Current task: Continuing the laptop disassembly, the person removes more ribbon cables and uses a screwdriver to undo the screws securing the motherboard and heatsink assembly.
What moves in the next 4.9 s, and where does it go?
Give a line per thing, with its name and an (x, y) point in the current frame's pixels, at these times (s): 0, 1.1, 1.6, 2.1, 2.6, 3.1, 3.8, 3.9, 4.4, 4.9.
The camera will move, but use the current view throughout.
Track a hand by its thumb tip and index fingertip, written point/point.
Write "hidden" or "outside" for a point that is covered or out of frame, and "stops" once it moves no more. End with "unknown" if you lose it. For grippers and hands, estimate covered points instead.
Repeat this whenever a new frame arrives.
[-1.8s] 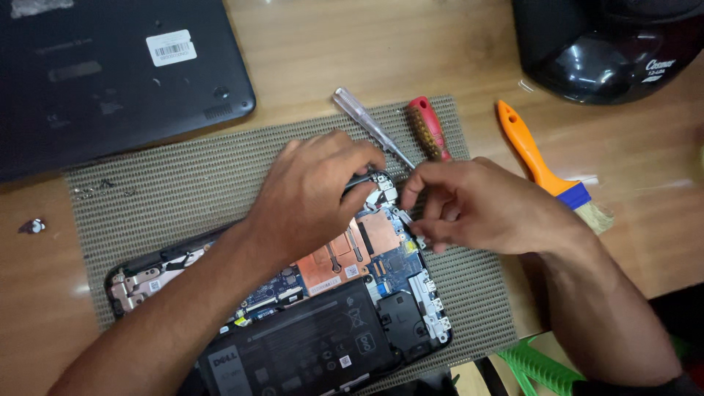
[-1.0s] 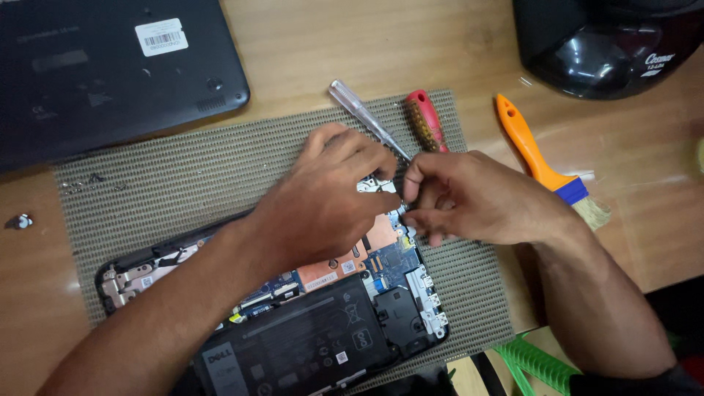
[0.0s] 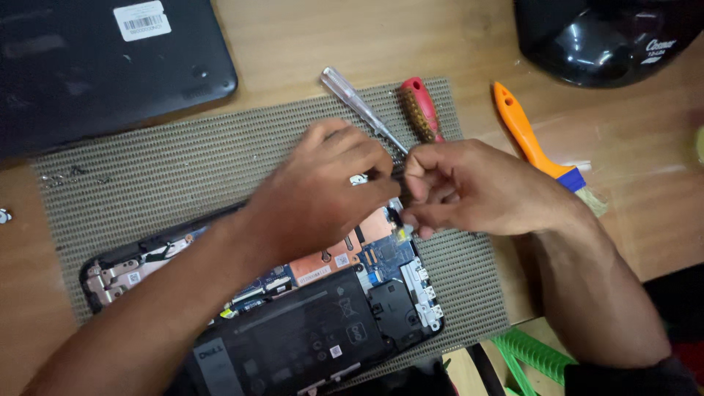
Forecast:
small silver metal bracket: (397, 206) (400, 158) (401, 168) (415, 177) (437, 252) (432, 252) (420, 237) (419, 238) (417, 243) (414, 242)
right hand: (409, 218)/(427, 205) (396, 173)/(378, 150) (391, 184)/(383, 165) (403, 189)/(407, 162) (433, 253)/(421, 229) (426, 249)/(417, 237) (413, 229)/(401, 218) (411, 229)/(401, 218) (409, 235)/(400, 227) (404, 239)/(402, 230)

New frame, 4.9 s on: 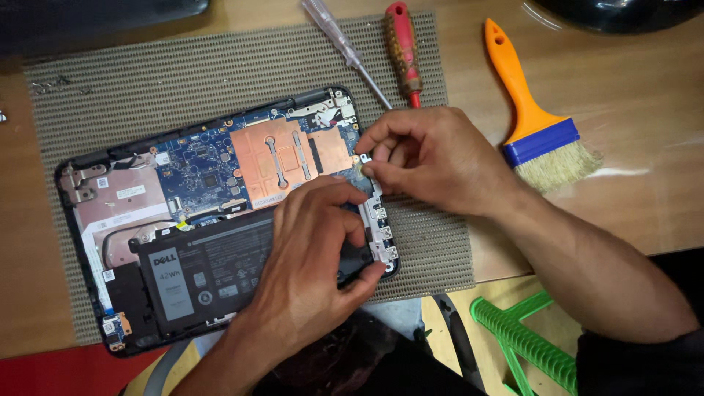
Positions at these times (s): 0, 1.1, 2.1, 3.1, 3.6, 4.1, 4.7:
small silver metal bracket: (370, 173) (368, 169) (383, 159) (376, 158) (370, 171) stops
left hand: (379, 268)/(356, 241) (378, 268)/(358, 237) (373, 270)/(361, 224) (374, 270)/(366, 220) (373, 273)/(362, 228) (375, 271)/(359, 233) (376, 270)/(358, 233)
right hand: (361, 169)/(358, 158) (362, 178)/(363, 143) (384, 145)/(372, 144) (372, 159)/(369, 131) (367, 172)/(359, 147) stops

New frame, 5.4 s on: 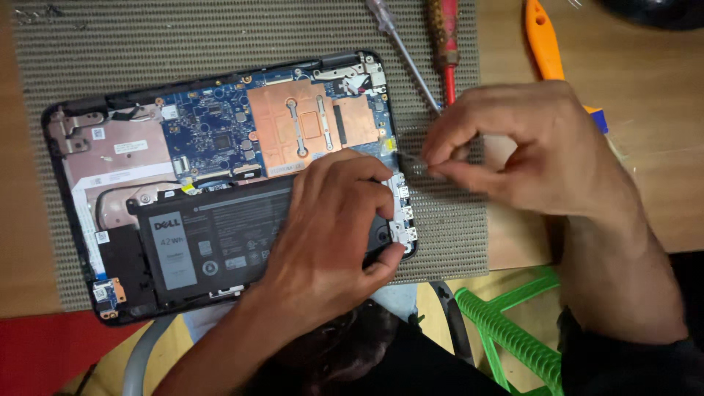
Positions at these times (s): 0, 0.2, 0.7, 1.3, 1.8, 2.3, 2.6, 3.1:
small silver metal bracket: (414, 161) (402, 163) (425, 133) (420, 150) (421, 136) (430, 130) (428, 129) (434, 116)
left hand: (395, 249)/(383, 213) (393, 249)/(382, 212) (394, 250)/(385, 212) (415, 261)/(397, 208) (368, 274)/(307, 204) (257, 240)/(184, 197) (266, 244)/(190, 189) (262, 249)/(201, 189)
right hand: (425, 175)/(437, 162) (422, 180)/(425, 173) (439, 119)/(439, 108) (419, 130)/(410, 115) (421, 121)/(410, 105) (427, 115)/(418, 98) (424, 114)/(417, 96) (434, 104)/(427, 83)

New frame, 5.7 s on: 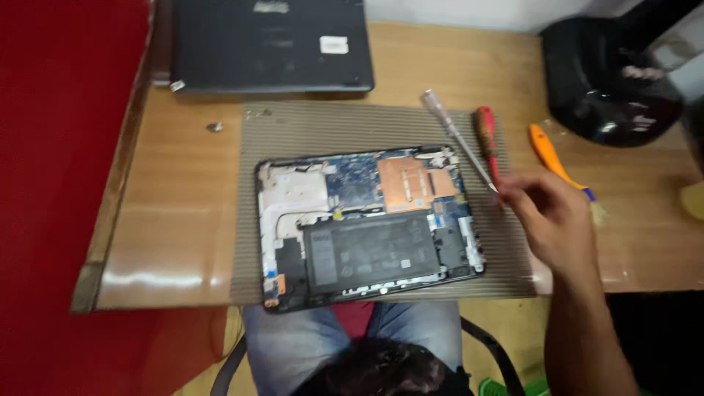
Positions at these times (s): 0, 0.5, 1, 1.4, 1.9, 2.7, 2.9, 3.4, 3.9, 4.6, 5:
red screwdriver with studded grip: (491, 153) (491, 153) (491, 153) (500, 152) (503, 82) (527, 100) (527, 99) (521, 103) (517, 108) (474, 100) (467, 121)
right hand: (507, 186)/(502, 188) (442, 124)/(436, 114) (483, 156)/(500, 157) (497, 145)/(496, 134) (507, 80)/(516, 71) (537, 96)/(550, 90) (540, 93)/(551, 90) (529, 98)/(539, 90) (524, 100)/(536, 94) (483, 101)/(503, 71) (475, 128)/(502, 93)

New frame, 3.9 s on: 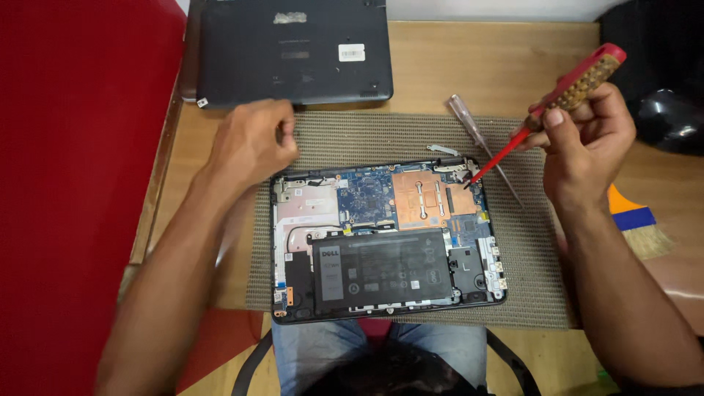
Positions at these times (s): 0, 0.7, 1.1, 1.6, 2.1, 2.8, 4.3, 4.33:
red screwdriver with studded grip: (543, 116) (451, 108) (425, 121) (414, 129) (399, 129) (375, 141) (332, 172) (331, 173)
left hand: (280, 139)/(284, 139) (343, 158)/(357, 158) (356, 173)/(356, 152) (354, 174)/(353, 155) (352, 175)/(350, 157) (350, 178)/(350, 158) (349, 201)/(355, 195) (349, 203)/(357, 195)
right hand: (551, 109)/(567, 100) (483, 121)/(513, 83) (475, 150)/(508, 110) (462, 150)/(496, 115) (458, 148)/(493, 110) (437, 158)/(469, 122) (389, 191)/(411, 143) (388, 190)/(409, 143)

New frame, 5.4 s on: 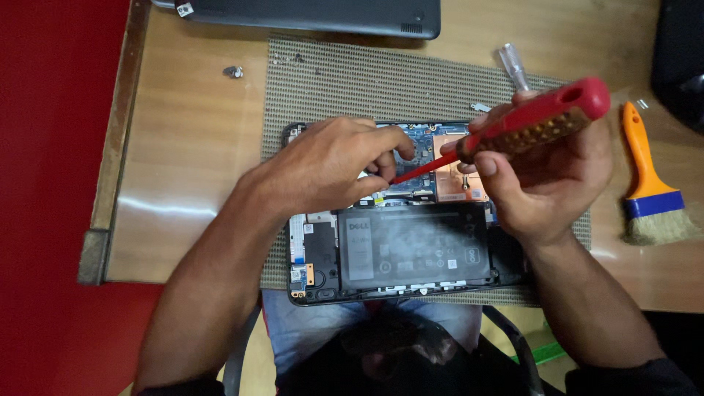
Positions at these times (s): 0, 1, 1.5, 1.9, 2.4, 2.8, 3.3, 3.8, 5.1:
red screwdriver with studded grip: (489, 140) (485, 118) (484, 106) (482, 104) (485, 106) (487, 109) (468, 131) (425, 147) (367, 24)
left hand: (384, 186)/(406, 160) (404, 185)/(409, 165) (406, 172)/(411, 163) (408, 172)/(410, 163) (408, 173)/(410, 163) (408, 176)/(410, 164) (403, 186)/(403, 172) (408, 185)/(401, 184) outside
right hand: (484, 148)/(521, 102) (470, 126)/(514, 95) (475, 103)/(508, 87) (470, 102)/(505, 85) (479, 105)/(514, 83) (473, 110)/(517, 88) (446, 158)/(498, 86) (382, 174)/(403, 87) (337, 21)/outside

